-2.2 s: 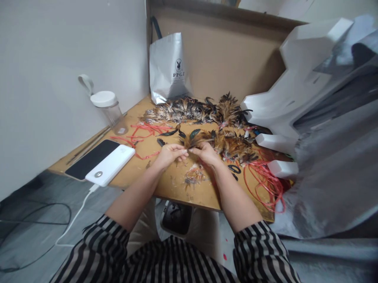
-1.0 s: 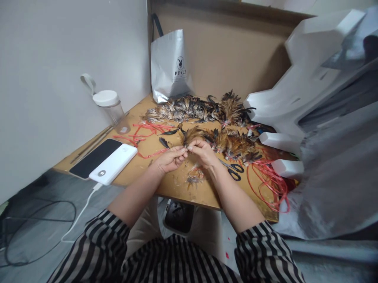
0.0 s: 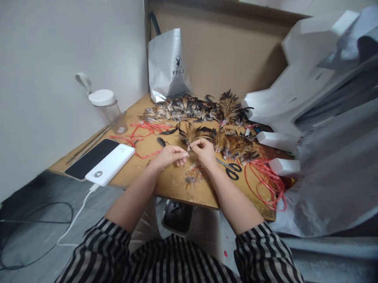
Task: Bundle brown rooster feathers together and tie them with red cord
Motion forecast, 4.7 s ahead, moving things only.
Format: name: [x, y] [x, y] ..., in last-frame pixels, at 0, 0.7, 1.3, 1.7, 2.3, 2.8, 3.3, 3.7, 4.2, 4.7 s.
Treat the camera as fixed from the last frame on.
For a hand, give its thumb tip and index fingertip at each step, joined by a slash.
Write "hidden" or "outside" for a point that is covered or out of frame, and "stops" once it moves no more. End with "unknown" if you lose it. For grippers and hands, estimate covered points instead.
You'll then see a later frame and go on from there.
brown rooster feather bundle: [190, 138] [186, 143] [185, 147] [180, 149] [179, 150] [179, 150] [180, 150] [180, 149] [184, 150] [186, 152]
left hand: [188, 155]/[187, 157] [182, 144]/[184, 149] [186, 157]/[186, 155] [187, 158]/[185, 157] [183, 160]/[183, 159] [183, 158]/[182, 158] [181, 157]/[179, 156] [184, 160]/[181, 158] [182, 162]/[184, 161] [179, 161]/[181, 162]
right hand: [192, 144]/[193, 146] [183, 153]/[185, 155] [186, 155]/[187, 159] [184, 154]/[186, 157] [184, 157]/[182, 155] [185, 155]/[185, 157] [183, 160]/[183, 162] [184, 156]/[181, 157] [185, 161]/[184, 163] [183, 161]/[184, 163]

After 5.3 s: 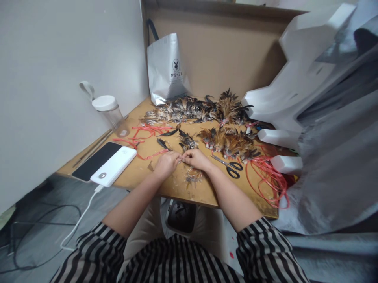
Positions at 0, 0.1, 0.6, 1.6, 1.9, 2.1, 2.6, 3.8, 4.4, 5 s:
brown rooster feather bundle: [187, 152] [187, 152] [187, 150] [185, 146] [189, 140] [190, 140] [197, 136] [190, 139] stops
left hand: [180, 160]/[182, 159] [180, 159]/[182, 160] [176, 158]/[179, 158] [174, 149]/[172, 148] [185, 153]/[184, 151] [186, 151]/[186, 150] [197, 147]/[194, 144] [190, 146]/[189, 148] [191, 147]/[190, 146] [188, 146]/[189, 146]
right hand: [183, 160]/[182, 161] [183, 160]/[182, 161] [189, 157]/[187, 157] [187, 149]/[184, 153] [193, 144]/[194, 145] [196, 142]/[199, 143] [200, 138]/[201, 140] [191, 144]/[194, 146] stops

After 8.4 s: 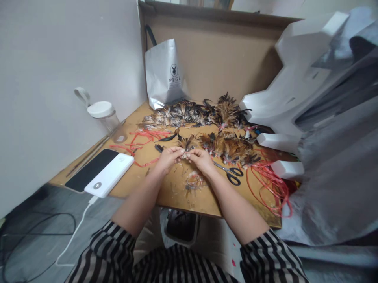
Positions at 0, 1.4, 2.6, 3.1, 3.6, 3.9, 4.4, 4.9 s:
brown rooster feather bundle: [187, 145] [186, 144] [188, 143] [185, 144] [185, 145] [188, 142] [188, 142] [222, 142]
right hand: [187, 154]/[187, 157] [186, 156]/[187, 158] [188, 152]/[192, 155] [186, 151]/[189, 154] [186, 153]/[190, 155] [189, 150]/[193, 154] [190, 150]/[192, 153] [223, 148]/[225, 155]

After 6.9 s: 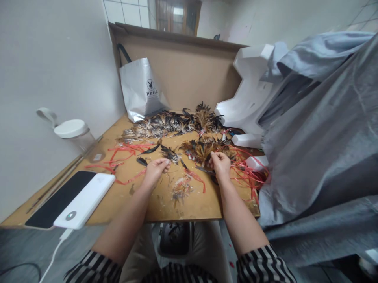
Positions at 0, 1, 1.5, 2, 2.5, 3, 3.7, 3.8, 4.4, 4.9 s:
long black feather: [142, 161] [139, 161] [147, 166] [150, 163] [157, 156] [159, 157] [166, 175] [167, 176] [167, 175] [157, 156]
slender brown feather: [184, 164] [182, 164] [177, 162] [172, 160] [167, 158] [165, 157] [177, 150] [177, 150] [182, 147] [183, 147]
left hand: [170, 161]/[170, 162] [154, 154]/[157, 155] [135, 151]/[143, 153] [137, 153]/[144, 154] [151, 155]/[150, 153] [160, 161]/[158, 152] [161, 174]/[167, 170] [161, 173]/[166, 172] [162, 174]/[165, 172] [151, 154]/[151, 153]
right hand: [213, 152]/[213, 158] [184, 165]/[186, 168] [165, 161]/[165, 163] [162, 169]/[163, 171] [169, 157]/[169, 157] [171, 157]/[171, 157] [182, 150]/[182, 151] [183, 149]/[183, 150] [189, 146]/[189, 147] [190, 146]/[190, 146]

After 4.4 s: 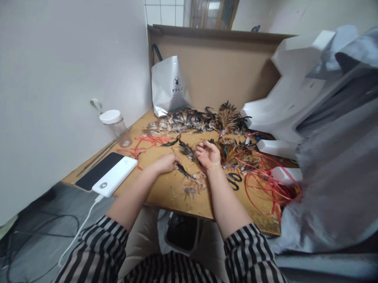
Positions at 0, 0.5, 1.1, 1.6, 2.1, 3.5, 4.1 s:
long black feather: [182, 169] [174, 150] [155, 149] stops
slender brown feather: [199, 144] [201, 144] [196, 146] [191, 147] [187, 148] [183, 150] [183, 149]
left hand: [177, 167]/[181, 165] [169, 146]/[170, 146] [188, 150]/[191, 149] [187, 159]/[188, 159] [177, 148]/[177, 146] [185, 155]/[186, 157] [185, 155]/[188, 156]
right hand: [206, 144]/[206, 145] [207, 143]/[208, 144] [204, 146]/[204, 148] [198, 148]/[199, 150] [194, 150]/[195, 151] [185, 151]/[185, 151] [185, 149]/[187, 150]

